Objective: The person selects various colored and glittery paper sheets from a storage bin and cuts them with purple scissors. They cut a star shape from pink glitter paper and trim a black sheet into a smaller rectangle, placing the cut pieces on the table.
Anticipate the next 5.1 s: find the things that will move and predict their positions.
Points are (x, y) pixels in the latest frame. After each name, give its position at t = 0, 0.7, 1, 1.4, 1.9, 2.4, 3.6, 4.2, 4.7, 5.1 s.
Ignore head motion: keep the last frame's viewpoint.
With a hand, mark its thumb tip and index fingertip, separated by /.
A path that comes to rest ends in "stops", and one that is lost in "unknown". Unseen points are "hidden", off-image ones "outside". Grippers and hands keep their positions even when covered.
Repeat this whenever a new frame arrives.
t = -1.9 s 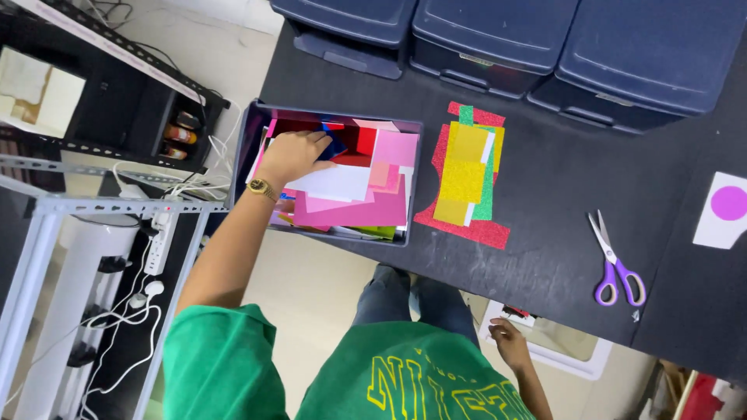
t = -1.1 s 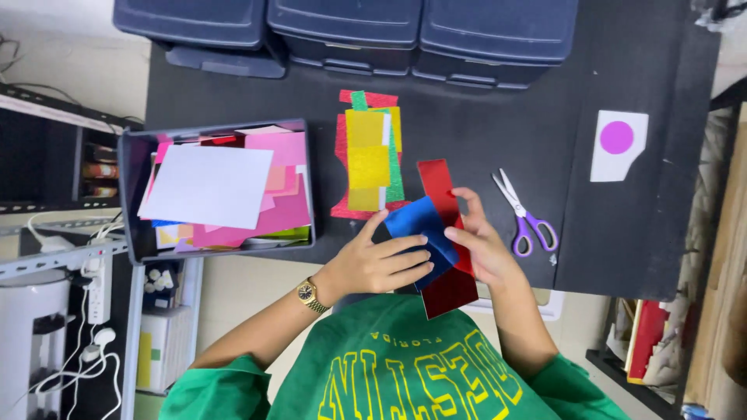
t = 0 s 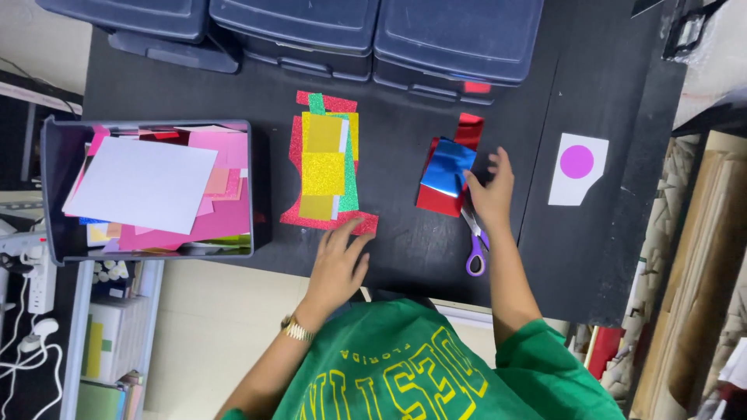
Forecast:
purple scissors: (476, 238) (545, 267) (540, 250) (537, 267) stops
white rectangular sheet: (142, 184) (142, 184) (142, 184) (114, 183) (126, 184) (380, 210) (594, 172) (572, 157) (582, 142) (498, 161)
left hand: (364, 255)/(374, 235) (447, 213)/(449, 180) (234, 180)/(197, 151) (166, 220)/(156, 216) outside/(4, 229) (291, 291)/(297, 299) (473, 220)/(478, 192) (480, 236)/(504, 223) (536, 183)/(513, 145) (501, 177)/(493, 148)
right hand: (467, 174)/(500, 149) (534, 283)/(548, 270) (517, 262)/(529, 250) (431, 222)/(440, 207) (363, 214)/(362, 203) (387, 248)/(407, 226) (612, 181)/(628, 174) (597, 164)/(626, 152) (622, 156)/(635, 140) (578, 157)/(620, 160)

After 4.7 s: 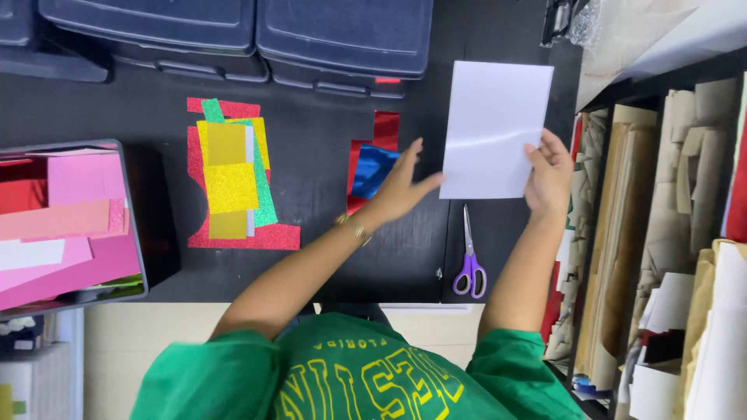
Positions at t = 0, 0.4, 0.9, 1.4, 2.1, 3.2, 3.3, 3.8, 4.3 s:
white rectangular sheet: (496, 131) (421, 159) (432, 162) (489, 142) (471, 164) stops
white card with magenta circle: hidden (492, 158) (508, 154) (522, 152) (492, 166) (482, 165) stops
red foil square: (22, 186) (22, 186) (22, 186) (22, 186) (22, 186) (178, 255) (255, 224) (355, 191) (355, 190)
pink and peach paper strips: (75, 198) (75, 198) (75, 198) (75, 198) (75, 198) (75, 198) (75, 198) (55, 192) (38, 185)
left hand: (443, 183)/(420, 144) (410, 179)/(400, 148) (425, 181)/(410, 150) (483, 177)/(470, 139) outside (58, 336)/(63, 328) (78, 284)/(72, 258) (33, 248)/(35, 179) (16, 219)/(41, 184)
right hand: (526, 145)/(536, 129) (493, 146)/(531, 146) (516, 144)/(547, 135) (523, 138)/(557, 131) (476, 199)/(481, 196) (199, 265)/(200, 251) (247, 242)/(252, 235) (354, 215)/(357, 206) (351, 261)/(348, 255)

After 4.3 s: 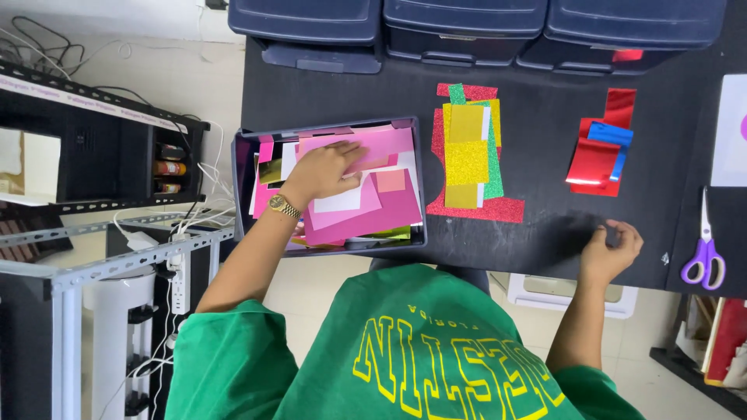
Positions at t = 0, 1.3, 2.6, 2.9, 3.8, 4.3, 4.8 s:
pink and peach paper strips: (354, 153) (358, 155) (427, 226) (511, 205) outside outside outside
left hand: (361, 176)/(366, 150) (374, 193)/(368, 151) (433, 256)/(445, 259) (473, 206)/(473, 181) (538, 212)/(497, 173) (362, 226)/(324, 221) (379, 186)/(327, 181)
right hand: (604, 231)/(606, 224) (574, 208)/(574, 200) (452, 252)/(451, 196) (520, 230)/(526, 209) outside outside outside/(745, 197)

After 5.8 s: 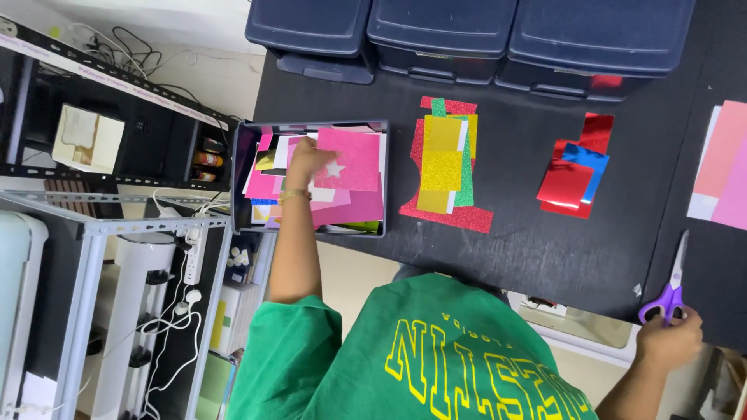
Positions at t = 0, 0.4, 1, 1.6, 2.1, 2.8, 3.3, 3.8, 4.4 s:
purple scissors: (673, 287) (686, 289) (609, 206) (525, 269) (518, 257) (512, 252) stops
pink glitter sheet: (349, 160) (319, 130) (524, 218) (521, 139) (548, 163) (536, 158) stops
left hand: (338, 153)/(321, 148) (290, 150)/(284, 165) (486, 239)/(488, 208) (492, 173)/(496, 150) (515, 188)/(520, 179) (504, 187)/(511, 172) (512, 185)/(518, 176) stops
right hand: (661, 317)/(684, 306) (659, 313)/(690, 297) (557, 232)/(579, 215) (503, 300)/(508, 267) (499, 287)/(505, 260) (490, 281)/(501, 258) (495, 276)/(506, 260) stops

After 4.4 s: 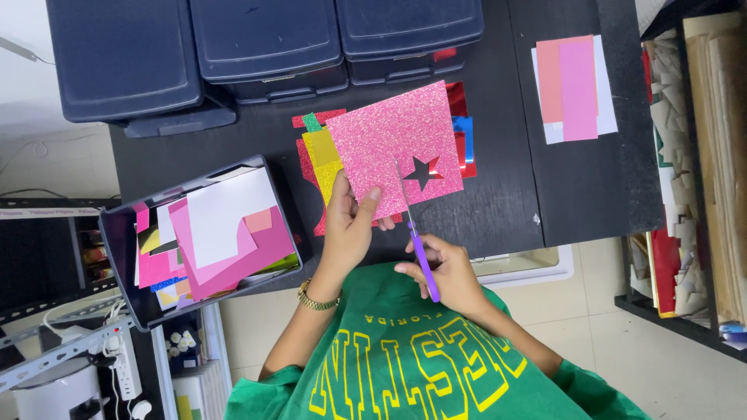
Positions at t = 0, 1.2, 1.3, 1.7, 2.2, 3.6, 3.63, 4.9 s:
purple scissors: (414, 233) (445, 255) (441, 253) (419, 253) (402, 246) (396, 255) (396, 255) (394, 247)
pink glitter sheet: (397, 147) (345, 188) (346, 184) (320, 166) (332, 171) stops
left hand: (374, 189)/(372, 173) (296, 179)/(274, 151) (290, 171)/(274, 152) (263, 183)/(242, 167) (276, 184)/(256, 167) (267, 191)/(242, 175) (267, 191)/(242, 175) (273, 192)/(247, 175)
right hand: (398, 269)/(406, 256) (431, 309)/(425, 285) (428, 311)/(424, 287) (407, 313)/(401, 287) (386, 300)/(381, 274) (383, 307)/(377, 277) (383, 306)/(377, 277) (381, 301)/(380, 275)

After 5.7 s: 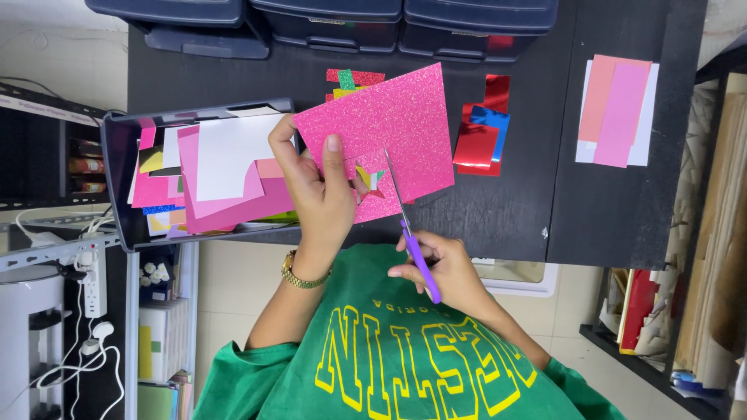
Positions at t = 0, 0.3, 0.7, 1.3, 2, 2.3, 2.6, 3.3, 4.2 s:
purple scissors: (406, 229) (409, 229) (479, 227) (490, 232) (480, 236) (480, 236) (480, 236) (480, 236) hidden
pink glitter sheet: (381, 136) (382, 126) (382, 134) (358, 151) stops
small pink glitter scrap with star hole: hidden (375, 187) (361, 193) (364, 208) (612, 265) (545, 303) (547, 296) hidden hidden
white L-shaped paper: (230, 154) (230, 154) (230, 154) (230, 154) (230, 154) (233, 152) (229, 152) (216, 154) (544, 190)
left hand: (331, 141)/(308, 115) (330, 138)/(311, 114) (339, 150)/(336, 139) (357, 187)/(340, 191) (326, 179)/(323, 164) (264, 171)/(222, 172) (260, 169)/(220, 169) (240, 180)/(215, 172) (502, 223)/(506, 219)
right hand: (393, 275)/(399, 254) (398, 274)/(404, 255) (487, 253)/(492, 231) (494, 257)/(506, 236) (594, 276)/(596, 279) (539, 305)/(539, 310) (541, 300)/(540, 301) (521, 292)/(515, 291) (544, 226)/(542, 217)

